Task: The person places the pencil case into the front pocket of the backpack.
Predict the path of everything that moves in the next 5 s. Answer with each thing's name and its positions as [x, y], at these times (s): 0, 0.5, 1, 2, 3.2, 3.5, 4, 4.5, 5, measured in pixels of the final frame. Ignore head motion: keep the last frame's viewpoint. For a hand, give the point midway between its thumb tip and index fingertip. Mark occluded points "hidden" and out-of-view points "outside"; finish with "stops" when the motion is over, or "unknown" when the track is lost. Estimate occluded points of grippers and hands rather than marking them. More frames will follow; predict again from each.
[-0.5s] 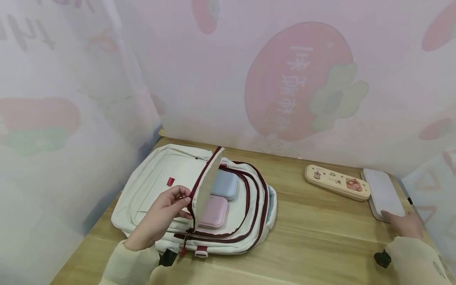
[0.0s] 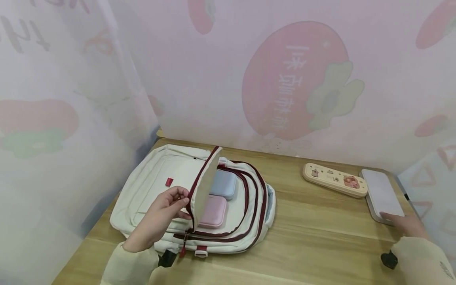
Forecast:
white pencil case: [383, 195] [386, 199] [383, 195] [394, 188] [354, 183] [345, 182] [332, 182] [324, 183] [310, 185]
right hand: [385, 217] [387, 220] [389, 211] [405, 201] [370, 188] [363, 187] [353, 186] [346, 186] [332, 185]

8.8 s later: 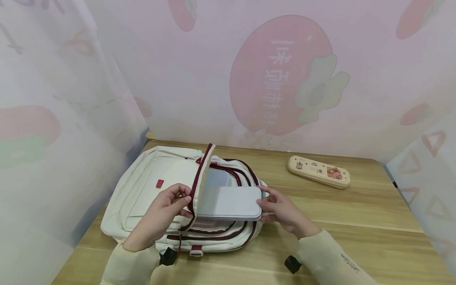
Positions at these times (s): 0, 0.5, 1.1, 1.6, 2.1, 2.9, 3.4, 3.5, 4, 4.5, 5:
white pencil case: [225, 203] [215, 202] [211, 202] stops
right hand: [248, 193] [229, 192] [216, 190] [210, 190] [216, 189] [242, 186] [258, 184] [261, 183] [286, 183] [302, 182] [316, 181]

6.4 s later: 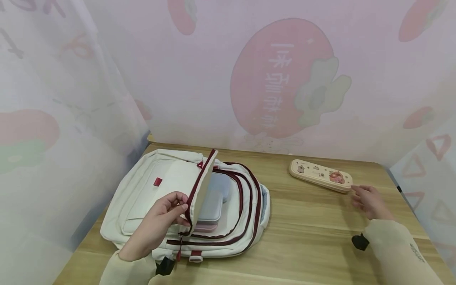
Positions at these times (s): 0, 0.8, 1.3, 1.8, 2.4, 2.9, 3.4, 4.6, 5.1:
cream cartoon pencil case: [321, 176] [321, 176] hidden hidden [323, 182] [323, 182] [323, 184] [315, 182] [313, 183]
right hand: [349, 185] [338, 179] unknown

